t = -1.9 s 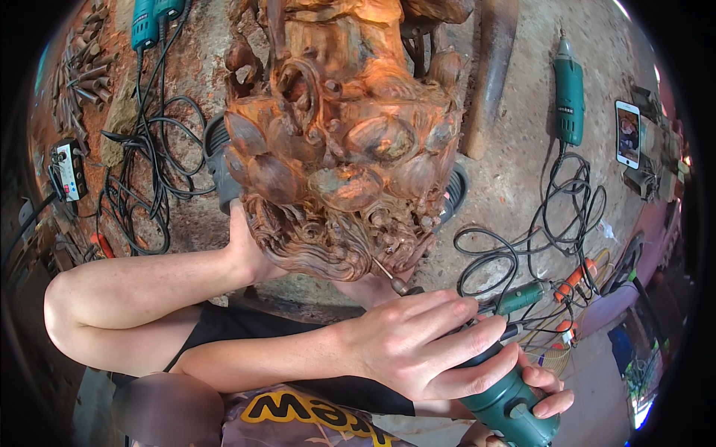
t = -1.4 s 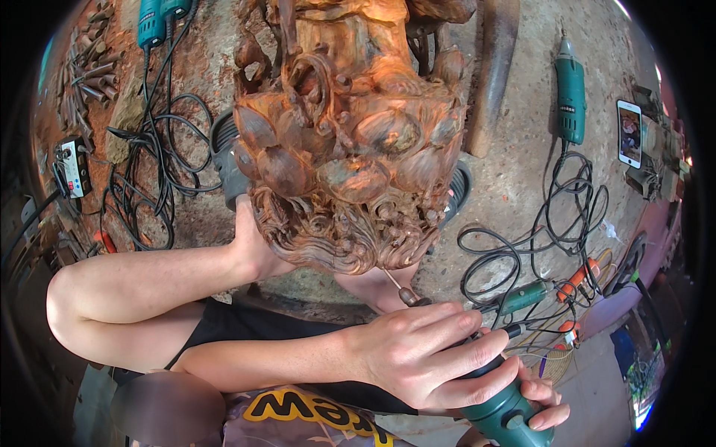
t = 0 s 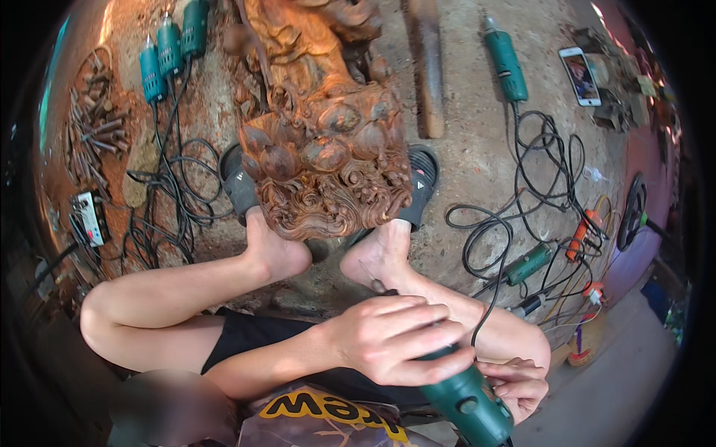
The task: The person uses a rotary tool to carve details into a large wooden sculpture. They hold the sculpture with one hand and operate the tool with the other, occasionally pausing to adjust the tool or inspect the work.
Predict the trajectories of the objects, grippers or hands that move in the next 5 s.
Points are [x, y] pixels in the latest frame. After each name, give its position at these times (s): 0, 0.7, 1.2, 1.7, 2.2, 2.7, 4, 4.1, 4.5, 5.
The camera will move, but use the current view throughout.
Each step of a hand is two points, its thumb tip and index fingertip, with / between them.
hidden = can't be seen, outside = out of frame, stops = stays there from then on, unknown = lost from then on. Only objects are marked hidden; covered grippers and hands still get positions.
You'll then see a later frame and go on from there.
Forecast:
green rotary grinder: [453, 380] [358, 396] [479, 365] [490, 69] [458, 43] [471, 64] stops
black pen-style rotary handpiece: [78, 229] [78, 229] [78, 229] [78, 229] [78, 229] [78, 229] [78, 229] [78, 229] [78, 229] [65, 242]
left hand: [434, 354]/[463, 347] [329, 352]/[358, 352] [266, 225]/[222, 180] [348, 151]/[301, 93] [343, 154]/[307, 95] [354, 135]/[307, 77] [70, 139]/[66, 122] [59, 162]/[55, 148] [99, 250]/[106, 249] [92, 207]/[95, 206]
right hand: [473, 439]/[485, 390] [349, 416]/[365, 348] [430, 385]/[463, 318] [463, 80]/[493, 77] [445, 60]/[471, 49] [386, 116]/[398, 95] [441, 173]/[447, 149] [443, 170]/[449, 145] [448, 165]/[455, 143] [428, 187]/[437, 165]

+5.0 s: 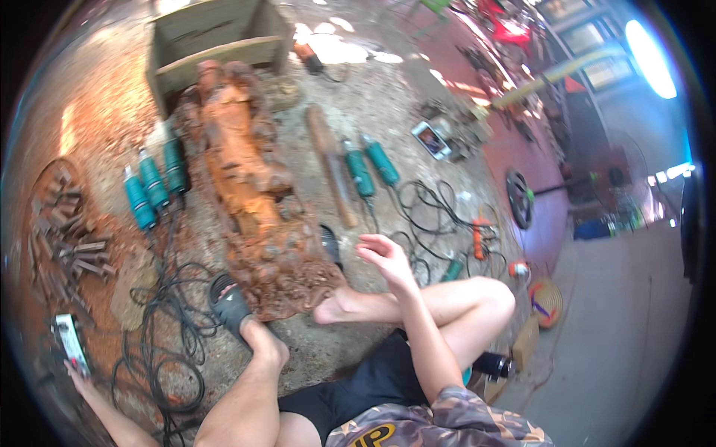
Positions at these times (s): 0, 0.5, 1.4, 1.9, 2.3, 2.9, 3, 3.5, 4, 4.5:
black pen-style rotary handpiece: [50, 361] hidden [417, 316] [408, 264] [421, 266] [395, 331] [393, 334] [367, 328] [362, 323] [360, 324]
left hand: [62, 336]/[64, 336] [55, 373]/[58, 362] [164, 271]/[169, 260] [120, 352]/[117, 356] [111, 353]/[107, 360] [133, 247]/[135, 236] [252, 305]/[247, 300] [337, 311]/[359, 302] [331, 303]/[345, 304] unknown
right hand: [361, 252]/[361, 240] [348, 255]/[348, 233] [418, 315]/[407, 297] [433, 285]/[412, 254] [431, 276]/[419, 243] [392, 335]/[384, 301] [388, 340]/[379, 306] [359, 338]/[346, 304] [347, 330]/[340, 299] [346, 332]/[336, 299]

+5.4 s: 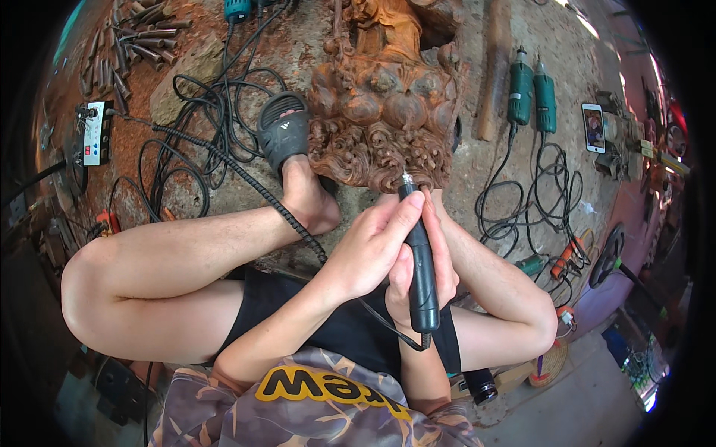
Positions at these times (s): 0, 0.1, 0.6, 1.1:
black pen-style rotary handpiece: [418, 257] [414, 252] [434, 253] [438, 257]
left hand: [410, 195]/[419, 216] [406, 190]/[418, 215] [423, 193]/[434, 208] [427, 204]/[432, 198]
right hand: [396, 249]/[428, 199] [391, 244]/[425, 195] [415, 245]/[439, 195] [419, 256]/[440, 202]

